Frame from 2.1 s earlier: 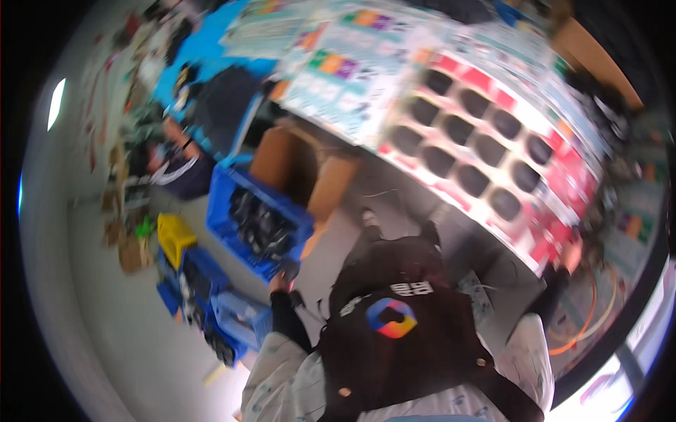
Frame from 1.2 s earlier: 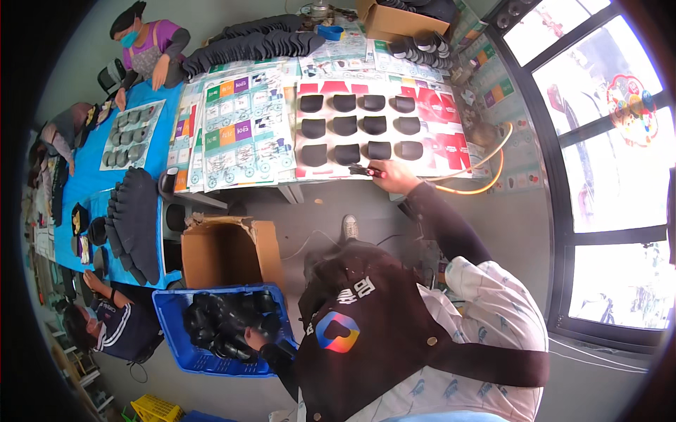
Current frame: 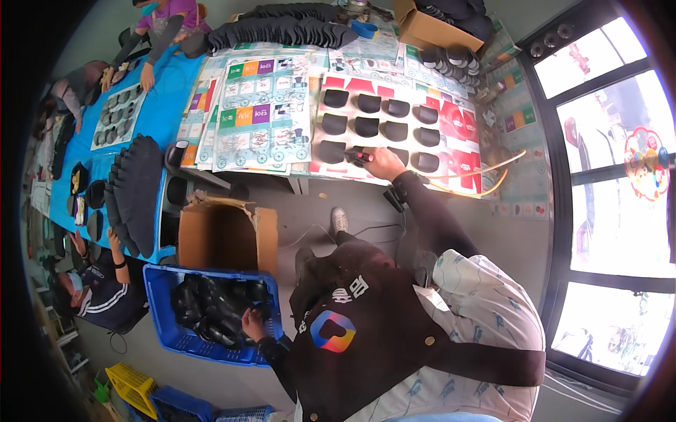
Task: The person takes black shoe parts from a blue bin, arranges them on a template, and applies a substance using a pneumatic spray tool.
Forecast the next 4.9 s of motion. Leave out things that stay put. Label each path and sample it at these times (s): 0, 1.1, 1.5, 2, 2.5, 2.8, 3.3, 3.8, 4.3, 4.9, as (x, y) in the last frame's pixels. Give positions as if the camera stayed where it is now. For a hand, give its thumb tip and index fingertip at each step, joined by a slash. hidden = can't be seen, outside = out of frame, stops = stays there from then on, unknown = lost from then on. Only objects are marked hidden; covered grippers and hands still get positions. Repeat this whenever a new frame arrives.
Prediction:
pneumatic spray gun: (359, 156) (397, 149) (467, 179) stops
black toe cap: (398, 156) (398, 156) (398, 156) (398, 156) (398, 156) (398, 156) (398, 156) (398, 156) (387, 159) (382, 157)
left hand: (249, 311)/(248, 307) (259, 274)/(256, 273) (280, 193)/(275, 191) (297, 171)/(292, 168) (304, 158)/(301, 153) (307, 160)/(305, 156) (308, 160)/(306, 156) (306, 157)/(305, 155) (299, 153)/(298, 151) (300, 153)/(300, 150)
right hand: (367, 161)/(365, 156) (405, 162)/(404, 151) (466, 189)/(472, 181) (416, 167)/(417, 168) (363, 160)/(367, 165) (366, 157)/(367, 162) (361, 159)/(363, 163) (362, 159)/(365, 164) (392, 163)/(397, 168) (384, 165)/(389, 169)

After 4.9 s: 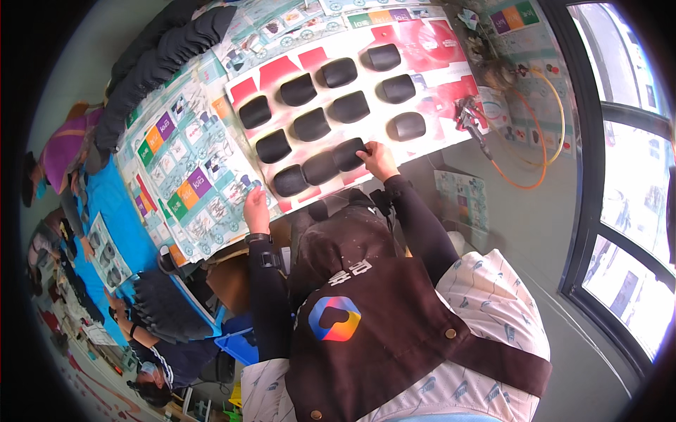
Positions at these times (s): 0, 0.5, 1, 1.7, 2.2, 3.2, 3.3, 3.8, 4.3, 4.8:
black toe cap: (409, 126) (409, 127) (376, 142) stops
black toe cap: (272, 147) (272, 147) (272, 147) (277, 144) (268, 132) (271, 147) stops
black toe cap: (311, 124) (311, 124) (311, 124) (314, 122) (310, 121) (301, 132) stops
black toe cap: (350, 107) (350, 107) (350, 107) (350, 107) (355, 106) (351, 109) (351, 109) (353, 108) (333, 124) (332, 128)
left hand: (262, 193)/(260, 186) (258, 192)/(256, 185) (259, 200)/(255, 193) (266, 151)/(255, 152) (286, 131)/(278, 119) (263, 163)/(255, 159) (263, 164)/(256, 160) (260, 161)/(252, 157) (255, 163)/(248, 160) (246, 151)/(240, 148)
right hand: (357, 152)/(366, 152) (417, 125)/(431, 120) (383, 144)/(392, 149) (325, 117)/(338, 113) (367, 97)/(381, 98) (307, 129)/(319, 127) (305, 131)/(317, 129) (358, 103)/(375, 97) (338, 120)/(347, 122) (408, 89)/(419, 87)

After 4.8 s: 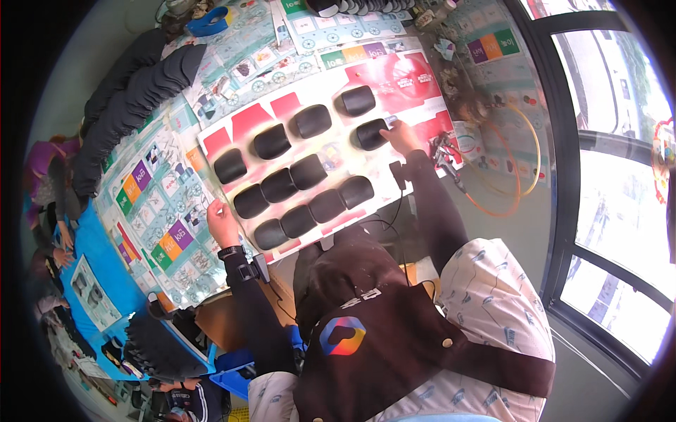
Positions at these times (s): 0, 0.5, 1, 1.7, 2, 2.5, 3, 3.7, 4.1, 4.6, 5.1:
black toe cap: (372, 134) (334, 154) stops
black toe cap: (270, 142) (270, 142) (270, 142) (267, 147) (261, 153) stops
black toe cap: (312, 120) (312, 120) (312, 120) (312, 120) (312, 120) (312, 120) (312, 120) (287, 135) stops
black toe cap: (357, 101) (357, 101) (360, 99) (354, 102) (354, 102) (354, 102) (354, 102) (354, 102) (344, 105) (317, 119) (319, 122)
left hand: (224, 204)/(218, 200) (215, 191)/(209, 187) (225, 165)/(223, 171) (221, 180)/(212, 182) (220, 190)/(213, 190) (218, 204)/(213, 202) (216, 213)/(212, 210) (217, 227)/(212, 224) (214, 241)/(208, 237) (219, 247)/(215, 244) (229, 271)/(222, 267)
right hand: (381, 131)/(391, 127) (343, 152)/(348, 154) (376, 98)/(393, 93) (277, 138)/(283, 138) (269, 138)/(275, 143) (268, 142)/(272, 144) (271, 137)/(278, 137) (296, 132)/(306, 129) (340, 100)/(357, 92) (325, 119)/(332, 122) (385, 120)/(394, 109)

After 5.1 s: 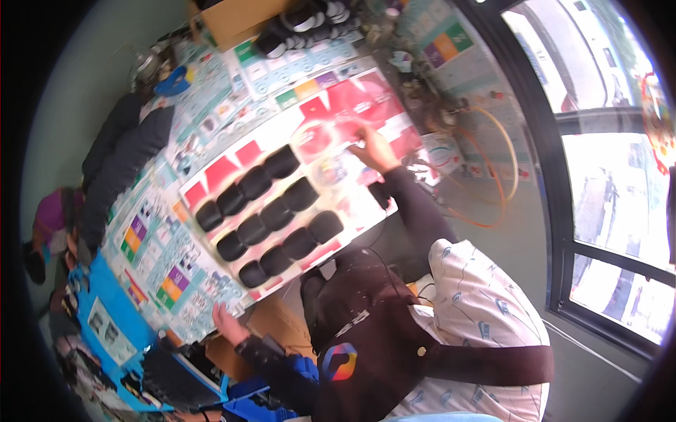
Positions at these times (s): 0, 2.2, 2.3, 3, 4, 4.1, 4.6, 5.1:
pneumatic spray gun: (418, 171) (276, 307) (278, 301) (230, 263) (246, 296) (255, 305) (275, 298) (310, 294)
left hand: (222, 306)/(217, 302) (297, 379)/(294, 374) (297, 379)/(295, 374) (291, 370)/(290, 365) (296, 369)/(295, 365) (295, 372)/(293, 367) stops
right hand: (349, 149)/(358, 136) (285, 296)/(280, 288) (282, 295)/(277, 287) (244, 260)/(251, 251) (260, 289)/(257, 282) (265, 295)/(264, 288) (290, 287)/(286, 280) (319, 285)/(316, 277)

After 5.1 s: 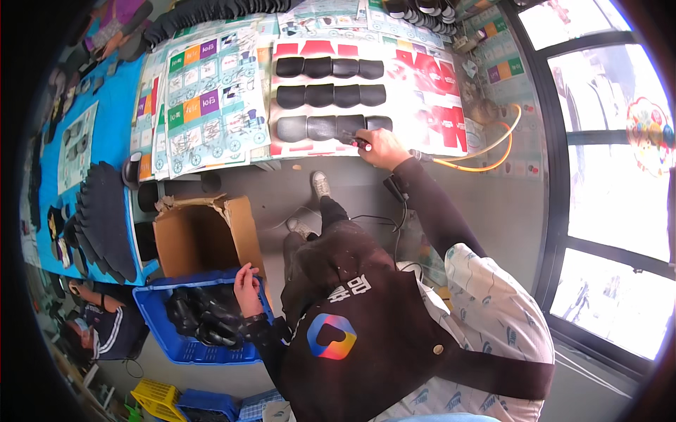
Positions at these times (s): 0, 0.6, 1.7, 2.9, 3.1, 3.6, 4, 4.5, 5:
pneumatic spray gun: (357, 140) (356, 137) (341, 96) (373, 138) (377, 140) (391, 137) (388, 125) (372, 99) (382, 93)
left hand: (248, 270)/(249, 264) (253, 263)/(255, 258) (264, 227)/(266, 223) (271, 255)/(272, 250) (276, 267)/(277, 261) (276, 269)/(277, 264) (281, 249)/(282, 244) (289, 234)/(290, 231) (301, 227)/(301, 224)
right hand: (363, 146)/(362, 140) (364, 147)/(363, 143) (351, 99)/(346, 100) (384, 142)/(380, 137) (385, 146)/(382, 138) (396, 145)/(394, 140) (395, 127)/(388, 122) (380, 103)/(376, 103) (390, 99)/(388, 101)

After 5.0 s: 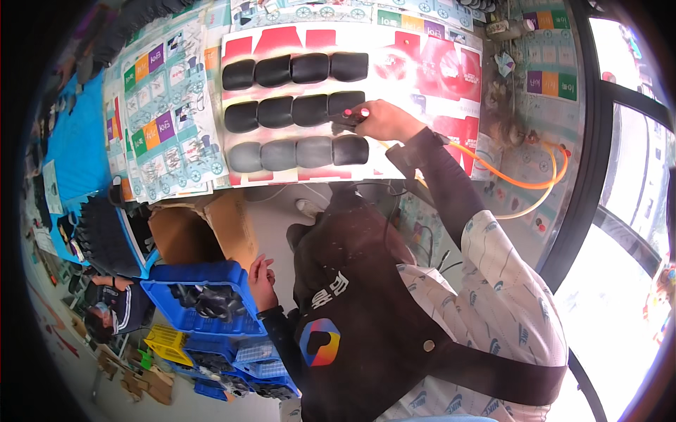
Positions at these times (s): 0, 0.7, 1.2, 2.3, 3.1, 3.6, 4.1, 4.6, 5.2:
pneumatic spray gun: (350, 118) (379, 170) (378, 184) (373, 134) (389, 155) (376, 153) (368, 150) (380, 133) (374, 135)
left hand: (262, 263)/(264, 256) (255, 281)/(256, 273) (253, 298)/(254, 290) (247, 271)/(250, 264) (246, 268)/(248, 260) (245, 276)/(247, 269) (237, 284)/(239, 277) (235, 273)/(237, 265) (239, 266)/(241, 259)
right hand: (358, 131)/(360, 126) (386, 181)/(381, 171) (387, 194)/(385, 187) (384, 140)/(384, 134) (393, 165)/(392, 152) (381, 167)/(380, 156) (383, 154)/(378, 146) (396, 144)/(390, 136) (389, 143)/(384, 135)

